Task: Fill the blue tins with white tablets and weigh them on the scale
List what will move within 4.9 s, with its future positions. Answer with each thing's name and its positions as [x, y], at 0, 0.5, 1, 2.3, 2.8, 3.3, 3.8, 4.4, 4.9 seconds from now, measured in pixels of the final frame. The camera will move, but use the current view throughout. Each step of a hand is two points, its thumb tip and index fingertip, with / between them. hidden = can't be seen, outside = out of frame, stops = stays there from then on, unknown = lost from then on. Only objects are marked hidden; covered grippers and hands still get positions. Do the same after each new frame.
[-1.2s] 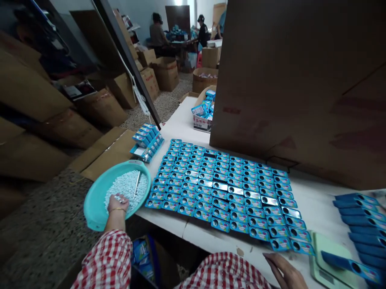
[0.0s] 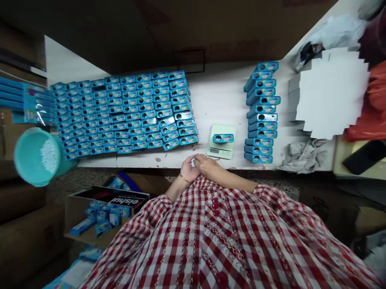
blue tin: [223, 139] [223, 139] [223, 139] [220, 134] [193, 78] stops
blue tin: [267, 67] [267, 67] [267, 67] [267, 67] [267, 67] [262, 69] [221, 132] [222, 136] [222, 136]
handful of white tablets: [193, 163] [197, 158] [192, 161] [183, 160] [172, 165] [178, 161] [185, 156] [191, 163] [191, 162]
left hand: [196, 156]/[199, 156] [196, 152]/[197, 151] [192, 155]/[192, 153] [183, 152]/[185, 152] [171, 160]/[172, 158] [178, 156]/[179, 154] [187, 149]/[189, 149] [192, 158]/[195, 154] [190, 156]/[192, 155]
right hand: [196, 165]/[192, 167] [219, 141]/[216, 139] [233, 141]/[231, 141] [225, 137]/[222, 129] [201, 80]/[195, 68] [254, 63]/[266, 61] [212, 135]/[219, 129] [204, 167]/[199, 162] [236, 140]/[240, 127]

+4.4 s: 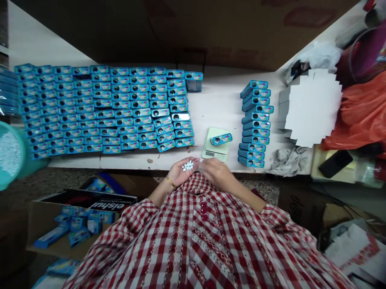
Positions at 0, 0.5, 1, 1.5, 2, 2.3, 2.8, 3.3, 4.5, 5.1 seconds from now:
handful of white tablets: [188, 166] [188, 165] [195, 161] [203, 154] [195, 168] [191, 173] [201, 156] [191, 161] [181, 163] [192, 167]
left hand: [189, 161]/[192, 158] [186, 159]/[189, 158] [197, 152]/[201, 151] [204, 146]/[210, 144] [197, 158]/[204, 155] [194, 165]/[197, 165] [203, 147]/[211, 145] [191, 154]/[197, 151] [180, 157]/[186, 152] [190, 159]/[197, 156]
right hand: [203, 171]/[197, 165] [232, 145]/[237, 133] [202, 163]/[194, 157] [216, 145]/[212, 144] [200, 171]/[193, 166] [198, 174]/[192, 174] [218, 145]/[216, 144] [234, 124]/[231, 121] [233, 140]/[227, 139] [205, 165]/[198, 162]

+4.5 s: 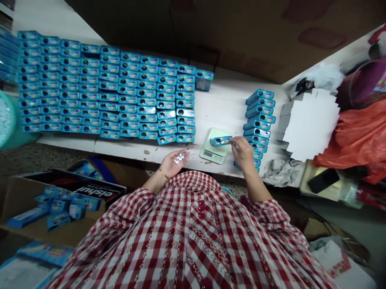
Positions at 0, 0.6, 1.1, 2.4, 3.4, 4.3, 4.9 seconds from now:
handful of white tablets: [179, 158] [190, 163] [187, 169] [185, 171] hidden hidden hidden
left hand: [180, 152]/[185, 148] [189, 156]/[197, 153] [191, 161]/[193, 162] [189, 159]/[199, 160] [187, 156]/[202, 160] [187, 148]/[200, 151] [179, 147]/[191, 149]
right hand: [234, 143]/[228, 141] [203, 163]/[197, 159] [193, 170]/[189, 169] [190, 175]/[185, 174] [189, 175]/[183, 174] [230, 146]/[227, 142] [262, 150]/[259, 147]

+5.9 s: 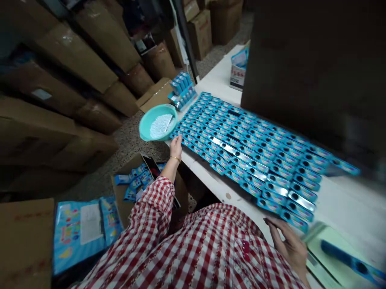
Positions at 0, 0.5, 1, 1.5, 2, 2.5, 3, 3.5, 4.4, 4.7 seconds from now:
handful of white tablets: hidden hidden [155, 124] [229, 183] [295, 267] [311, 274] [301, 277] [299, 276] [297, 262] [297, 259]
left hand: [180, 135]/[181, 134] [170, 131]/[161, 129] [156, 121]/[157, 122] [233, 174]/[234, 177] [300, 256]/[311, 264] [311, 260]/[322, 268] [306, 267]/[320, 274] [304, 268]/[320, 276] [298, 252]/[308, 256] [297, 250]/[308, 254]
right hand: [270, 228]/[266, 220] [230, 197]/[228, 192] [224, 193]/[221, 191] [229, 194]/[227, 187] [304, 281]/[294, 270] [373, 281]/[360, 266] outside/[309, 285] outside outside outside

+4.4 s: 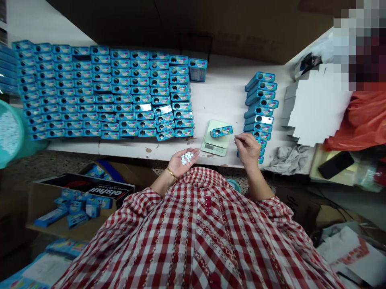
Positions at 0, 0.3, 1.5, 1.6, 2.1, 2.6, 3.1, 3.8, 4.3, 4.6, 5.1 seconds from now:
blue tin: [262, 78] [262, 78] [259, 79] [257, 79] [220, 129] [221, 135] stops
handful of white tablets: [187, 157] [187, 156] [172, 153] [174, 153] [183, 151] [181, 156] [182, 155] [202, 149] [198, 148] [192, 152] [187, 157]
left hand: [187, 151]/[191, 149] [187, 150]/[191, 148] [172, 147]/[174, 143] [173, 147]/[175, 143] [184, 145]/[187, 143] [181, 149]/[184, 145] [182, 149]/[187, 143] [203, 138]/[207, 139] [199, 139]/[205, 136] [192, 143]/[198, 139] [188, 150]/[194, 145]
right hand: [237, 139]/[235, 138] [228, 135]/[225, 135] [255, 79]/[271, 70] [254, 73]/[263, 74] [212, 133]/[217, 124] [244, 140]/[246, 131] [234, 140]/[235, 127] [207, 146]/[202, 144] [219, 136]/[215, 135] [224, 135]/[221, 131] [235, 141]/[230, 138]

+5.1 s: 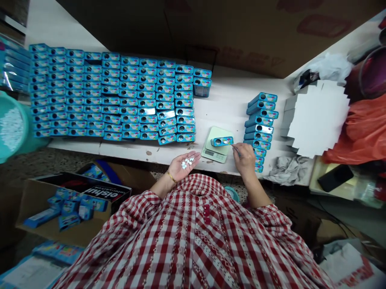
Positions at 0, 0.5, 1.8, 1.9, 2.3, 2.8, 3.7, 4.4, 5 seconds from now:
handful of white tablets: [188, 162] [190, 162] [194, 157] [187, 158] [192, 165] [196, 168] hidden [190, 164] hidden
left hand: [188, 155]/[195, 151] [190, 155]/[196, 150] [195, 148]/[203, 146] [189, 150]/[196, 147] [195, 159]/[201, 155] [196, 155]/[209, 156] [189, 155]/[203, 157] [188, 155]/[195, 155] [192, 157]/[192, 152]
right hand: [235, 149]/[231, 145] [225, 149]/[217, 144] [229, 143]/[225, 141] [237, 144]/[233, 141] [213, 163]/[209, 158] [201, 169]/[197, 167] [193, 175]/[192, 176] [235, 145]/[231, 141] [231, 147]/[232, 136]

